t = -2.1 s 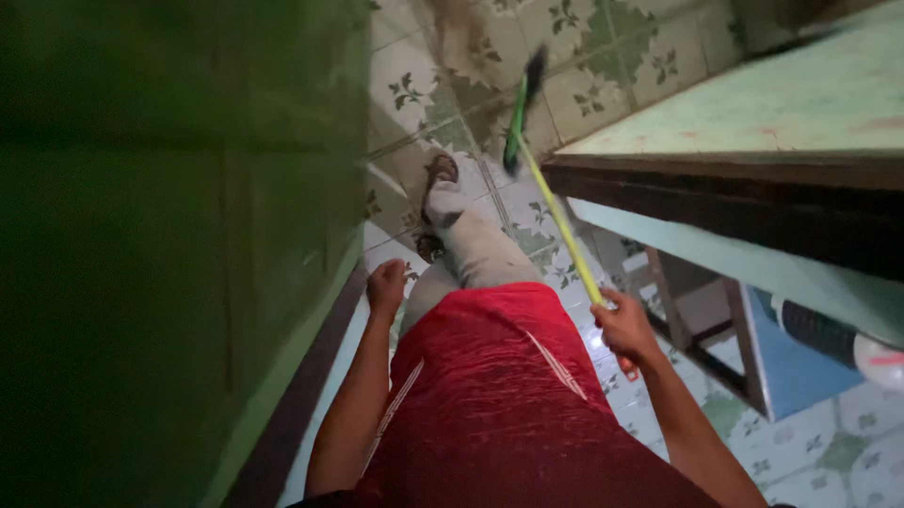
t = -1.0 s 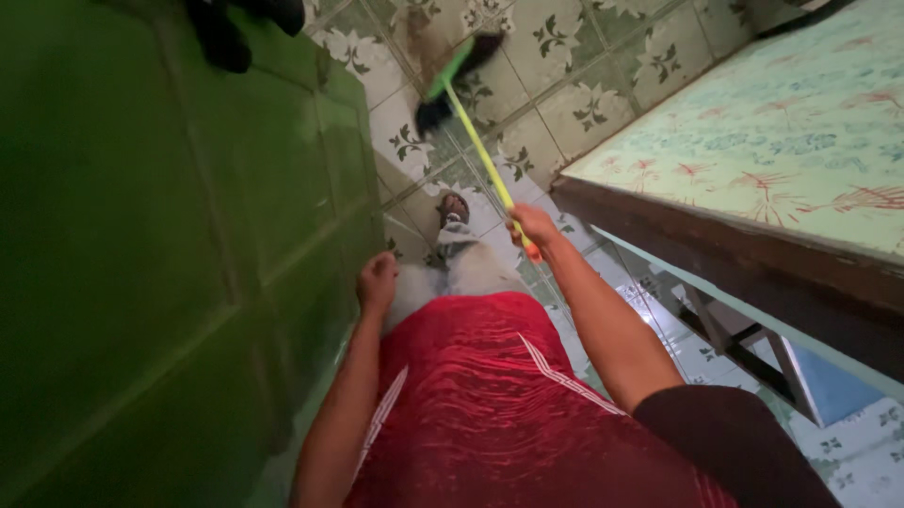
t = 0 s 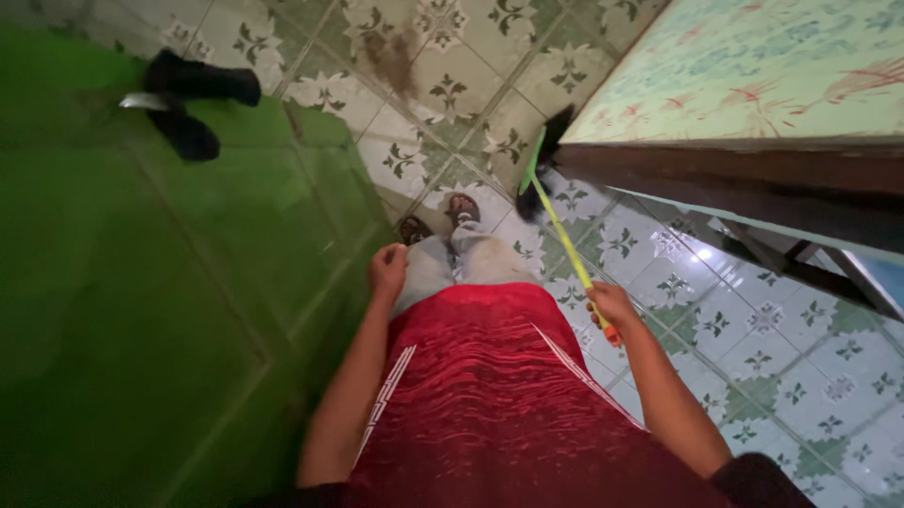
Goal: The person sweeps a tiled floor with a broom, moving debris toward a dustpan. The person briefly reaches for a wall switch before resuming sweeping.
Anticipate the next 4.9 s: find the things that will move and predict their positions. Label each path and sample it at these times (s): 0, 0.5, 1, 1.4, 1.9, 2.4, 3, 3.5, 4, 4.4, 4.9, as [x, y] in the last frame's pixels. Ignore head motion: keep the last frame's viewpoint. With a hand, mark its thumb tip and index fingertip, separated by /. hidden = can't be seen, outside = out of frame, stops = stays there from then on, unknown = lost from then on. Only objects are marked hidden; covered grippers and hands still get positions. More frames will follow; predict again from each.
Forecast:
broom with yellow handle and green head: [552, 219] [468, 167] [458, 131] [527, 202] [447, 150] [427, 97] [432, 132] [492, 88] outside outside outside
left hand: [402, 243]/[403, 244] [395, 262]/[398, 262] [383, 258]/[387, 259] [401, 249]/[403, 248] [395, 271]/[400, 276] [392, 273]/[393, 272] [394, 266]/[395, 263] [423, 197]/[423, 193] [542, 19]/[535, 17] outside unknown
right hand: [586, 291]/[583, 289] [503, 229]/[503, 233] [522, 219]/[513, 215] [562, 268]/[559, 269] [476, 216]/[476, 218] [496, 188]/[487, 182] [481, 193]/[482, 197] [562, 184]/[551, 183] [690, 19]/[684, 26] outside unknown

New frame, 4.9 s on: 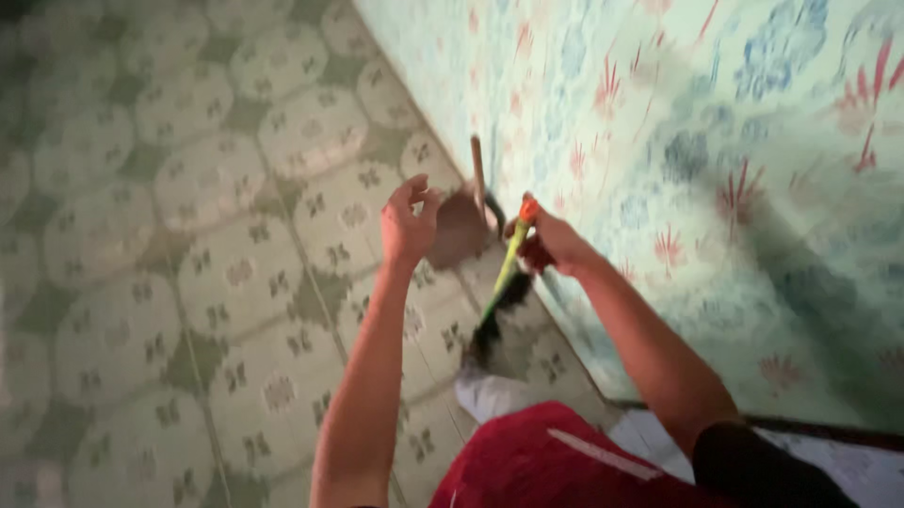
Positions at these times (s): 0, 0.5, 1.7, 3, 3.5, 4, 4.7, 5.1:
broom with yellow handle and green head: [508, 265] [510, 286] [479, 313] [475, 463] [454, 428] [533, 479] outside outside
left hand: [433, 190]/[424, 177] outside [587, 27]/outside outside outside outside outside outside
right hand: [533, 197]/[511, 237] [567, 225]/[531, 257] [541, 289]/[505, 305] [522, 487]/[507, 473] [546, 484]/[529, 470] outside outside outside

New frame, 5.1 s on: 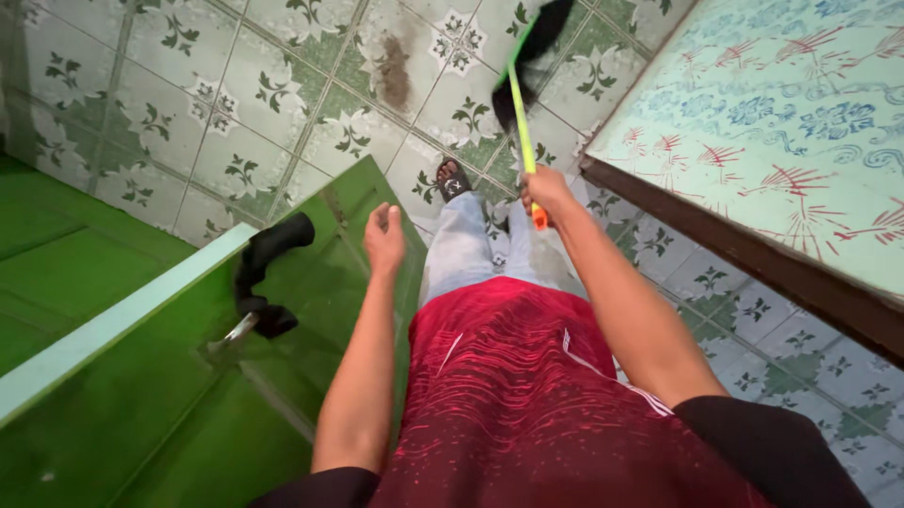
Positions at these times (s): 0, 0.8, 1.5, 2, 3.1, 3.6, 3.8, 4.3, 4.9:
broom with yellow handle and green head: [520, 116] [592, 141] [585, 157] [479, 106] [613, 136] [533, 68] [495, 34] [577, 72] [607, 123]
left hand: [394, 208]/[386, 204] [420, 182]/[412, 179] [391, 192]/[384, 185] [381, 198]/[375, 190] [419, 179]/[412, 176] [418, 180]/[410, 176] [415, 176]/[406, 173] [438, 156]/[426, 153] [401, 188]/[391, 187]
right hand: [525, 178]/[523, 178] [612, 273]/[621, 253] [578, 217]/[574, 225] [501, 170]/[500, 176] [600, 175]/[602, 188] [531, 138]/[535, 148] [530, 122]/[531, 123] [610, 217]/[618, 194] [600, 186]/[602, 199]

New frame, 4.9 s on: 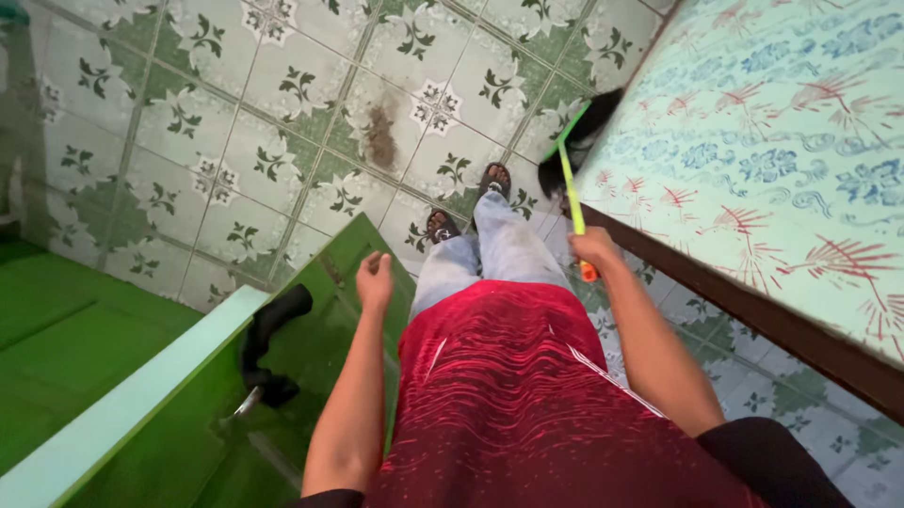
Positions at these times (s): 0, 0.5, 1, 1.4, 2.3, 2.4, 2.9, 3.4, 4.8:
broom with yellow handle and green head: [569, 181] [456, 150] [581, 108] [670, 112] outside outside [634, 26] [645, 64] [653, 53]
left hand: [388, 253]/[380, 252] [400, 242]/[391, 241] [436, 188]/[423, 186] [453, 148]/[438, 144] [417, 79]/[405, 83] [419, 74]/[407, 77] [442, 72]/[429, 72] [433, 67]/[425, 68] [449, 71]/[436, 72]
right hand: [570, 236]/[574, 247] [504, 221]/[503, 218] [627, 234]/[631, 218] [670, 207]/[676, 197] [567, 81]/[562, 80] [576, 78]/[569, 74] [644, 175]/[657, 161] [627, 139]/[623, 147] [646, 170]/[658, 160]

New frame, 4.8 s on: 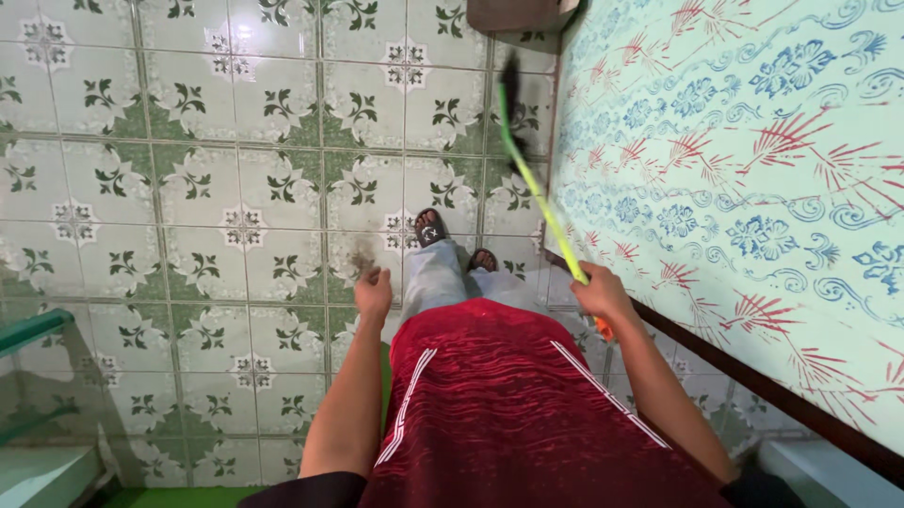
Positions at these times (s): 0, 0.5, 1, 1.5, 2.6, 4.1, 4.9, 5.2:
broom with yellow handle and green head: [534, 189] [538, 184] [454, 184] [427, 184] [534, 109] [563, 115] [422, 109] [431, 95]
left hand: [387, 267]/[379, 266] [372, 277]/[369, 276] [369, 284]/[361, 285] [368, 259]/[363, 260] [373, 233]/[368, 237] [388, 217]/[381, 219] [380, 233]/[373, 236] [385, 226]/[380, 229]
right hand: [573, 283]/[581, 263] [557, 233]/[559, 240] [488, 243]/[492, 241] [513, 271]/[510, 250] [547, 162]/[548, 168] [597, 162]/[597, 164] [484, 155]/[480, 147] [533, 172]/[528, 154]

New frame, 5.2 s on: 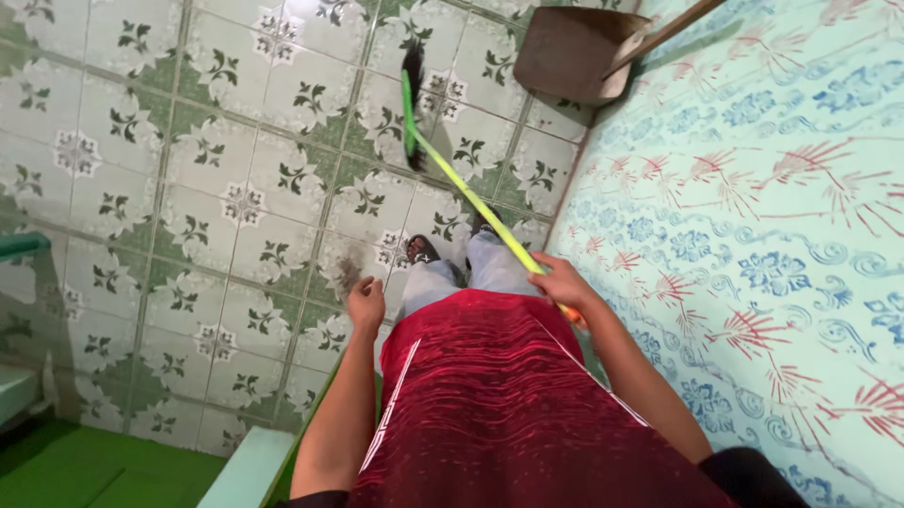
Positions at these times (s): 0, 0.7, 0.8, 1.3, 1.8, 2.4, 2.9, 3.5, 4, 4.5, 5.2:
broom with yellow handle and green head: [453, 176] [554, 225] [547, 226] [451, 215] [443, 210] [547, 241] [464, 204] [495, 206] [556, 206] [483, 139] [515, 136]
left hand: [378, 278]/[372, 276] [378, 266]/[372, 263] [372, 277]/[366, 275] [354, 297]/[347, 294] [348, 290]/[343, 287] [351, 289]/[346, 285] [344, 300]/[339, 298] [357, 284]/[351, 281] [374, 274]/[368, 272] [404, 276]/[398, 276] [412, 248]/[403, 249]
right hand: [526, 276]/[526, 254] [572, 294]/[575, 303] [551, 285]/[556, 293] [467, 273]/[473, 281] [512, 304]/[516, 285] [561, 290]/[565, 297] [482, 258]/[487, 260] [549, 306]/[559, 288] [567, 247]/[572, 257] [528, 189]/[529, 192] [557, 185]/[558, 192]

